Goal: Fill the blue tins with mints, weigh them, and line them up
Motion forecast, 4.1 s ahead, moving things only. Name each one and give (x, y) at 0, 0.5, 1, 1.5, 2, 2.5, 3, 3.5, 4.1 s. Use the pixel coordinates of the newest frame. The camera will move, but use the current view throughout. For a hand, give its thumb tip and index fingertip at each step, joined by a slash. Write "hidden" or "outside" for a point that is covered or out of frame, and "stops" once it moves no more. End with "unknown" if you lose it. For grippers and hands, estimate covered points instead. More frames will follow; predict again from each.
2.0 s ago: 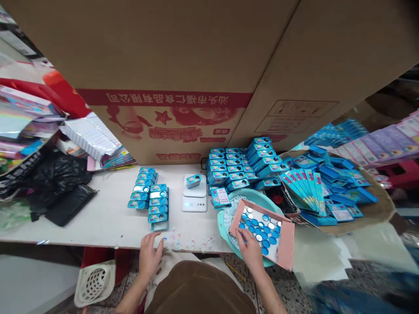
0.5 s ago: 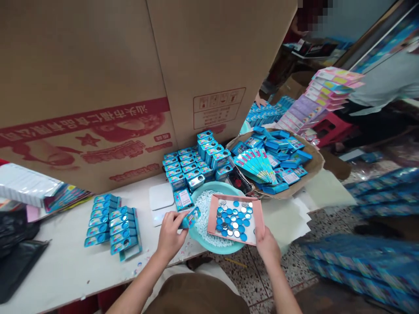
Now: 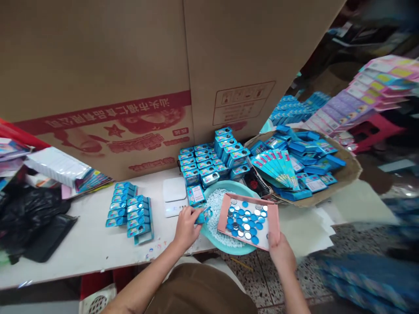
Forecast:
blue mint tin: (202, 215) (201, 212) (189, 214) (165, 187) (171, 188) (171, 188) (171, 184) (195, 193) (167, 185)
left hand: (199, 221)/(205, 208) (199, 220)/(203, 209) (190, 219)/(185, 210) (168, 190)/(164, 184) (169, 197)/(161, 185) (165, 197)/(157, 186) (173, 188)/(169, 182) (195, 200)/(194, 190) (172, 187)/(165, 183)
right hand: (270, 231)/(272, 231) (272, 229)/(273, 229) (273, 229)/(277, 228) (260, 234)/(265, 226) (248, 239)/(252, 231) (241, 234)/(244, 226) (245, 233)/(247, 225) (250, 229)/(250, 221) (252, 232)/(253, 224)

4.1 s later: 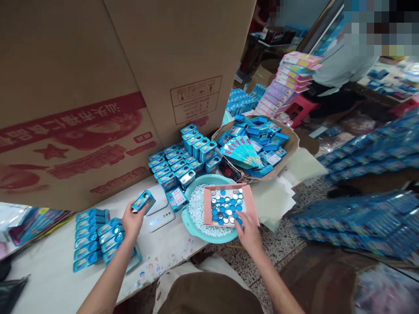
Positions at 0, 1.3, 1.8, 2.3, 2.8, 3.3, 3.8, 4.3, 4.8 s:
blue mint tin: (143, 202) (146, 199) (146, 199) (146, 199) (146, 199) (146, 199) (146, 199) (148, 198) (134, 228)
left hand: (148, 203)/(139, 201) (142, 213)/(131, 207) (146, 210)/(137, 205) (143, 222)/(134, 217) (136, 222)/(133, 215) (132, 223)/(129, 216) (132, 222)/(129, 215) (148, 202)/(141, 192) (125, 240)/(128, 226)
right hand: (236, 221)/(235, 213) (227, 220)/(225, 214) (197, 219)/(193, 215) (196, 214)/(194, 214) (191, 207)/(192, 206) (142, 198)/(141, 197) (143, 199)/(143, 197) (168, 231)/(169, 227) (181, 254)/(182, 247)

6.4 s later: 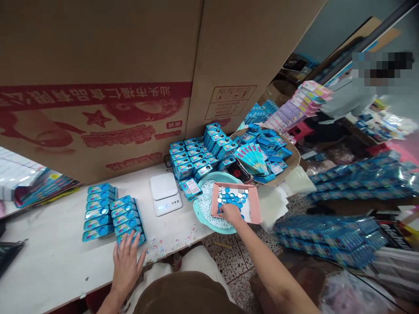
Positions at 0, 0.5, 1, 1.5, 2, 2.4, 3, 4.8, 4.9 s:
blue mint tin: (133, 241) (133, 241) (133, 241) (133, 241) (133, 241) (133, 241) (133, 241) (118, 242) (116, 241)
round blue lid: hidden (205, 220) (156, 257) (141, 252) (136, 252) (137, 250) (136, 249) (126, 238) (124, 238)
display tray filled with blue tins: (127, 221) (127, 221) (127, 221) (127, 221) (127, 221) (127, 221) (127, 221) (114, 222) (112, 221)
display tray filled with blue tins: (99, 212) (99, 212) (99, 212) (99, 212) (99, 212) (99, 212) (99, 212) (92, 228) (90, 227)
left hand: (145, 249)/(141, 233) (190, 226)/(190, 222) (156, 252)/(157, 249) (128, 246)/(129, 243) (130, 241)/(117, 239) (134, 240)/(124, 238) (134, 241)/(124, 240) (121, 237)/(127, 239) (119, 237)/(125, 238)
right hand: (221, 215)/(221, 214) (205, 223)/(205, 225) (159, 251)/(161, 252) (144, 248)/(146, 252) (137, 249)/(143, 247) (135, 249)/(143, 246) (134, 251)/(140, 252) (116, 222)/(126, 212) (112, 222)/(122, 212)

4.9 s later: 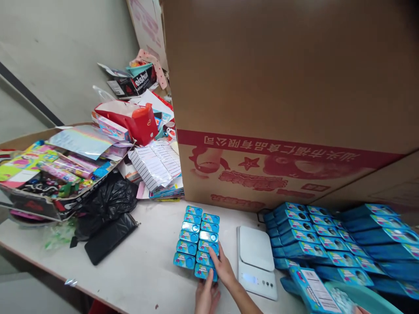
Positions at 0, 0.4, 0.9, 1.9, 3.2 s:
blue mint tin: (206, 272) (183, 244) (187, 234) stops
blue mint tin: hidden hidden hidden outside (273, 233)
round blue lid: (213, 274) (190, 246) (189, 231) stops
display tray filled with blue tins: (209, 245) (185, 224) (190, 210) stops
display tray filled with blue tins: (189, 236) (167, 220) (169, 209) stops
left hand: (208, 268)/(208, 270) (185, 240)/(188, 241) (239, 257)/(227, 250) outside (279, 241)/(274, 221)
right hand: (210, 247)/(214, 238) (185, 225)/(189, 220) (270, 272)/(258, 265) outside outside

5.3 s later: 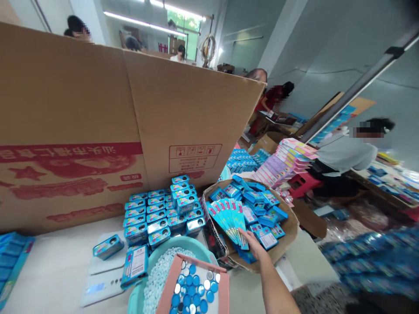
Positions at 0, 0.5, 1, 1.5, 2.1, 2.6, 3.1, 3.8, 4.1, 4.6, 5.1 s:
blue mint tin: (108, 247) (108, 247) (108, 247) (108, 247) (109, 250) outside outside outside (85, 304) (83, 267) outside
empty blue display tray with white inside: (237, 222) (259, 215) (174, 275) outside outside stops
right hand: (239, 229)/(240, 230) (247, 227)/(265, 227) outside/(157, 299) outside outside outside outside outside outside outside outside

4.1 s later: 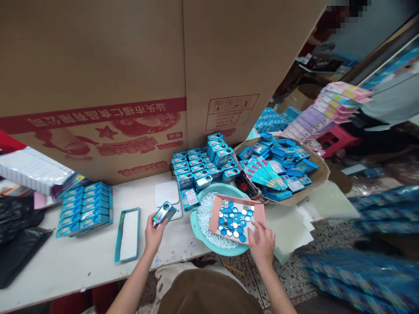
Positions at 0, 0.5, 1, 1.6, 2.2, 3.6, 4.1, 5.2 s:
blue mint tin: (164, 214) (156, 194) (182, 221) (164, 190) (165, 190) (179, 206) (206, 218) (163, 189)
left hand: (166, 218)/(159, 214) (157, 199)/(152, 194) (178, 230)/(177, 220) (164, 194)/(160, 189) (150, 216)/(142, 211) (179, 212)/(177, 200) (198, 224)/(207, 211) (165, 190)/(159, 186)
right hand: (251, 229)/(252, 223) (250, 235)/(252, 229) (242, 225)/(243, 220) (246, 231)/(248, 225) (240, 227)/(240, 222) (236, 216)/(230, 216) (217, 207)/(211, 205) (225, 220)/(224, 220)

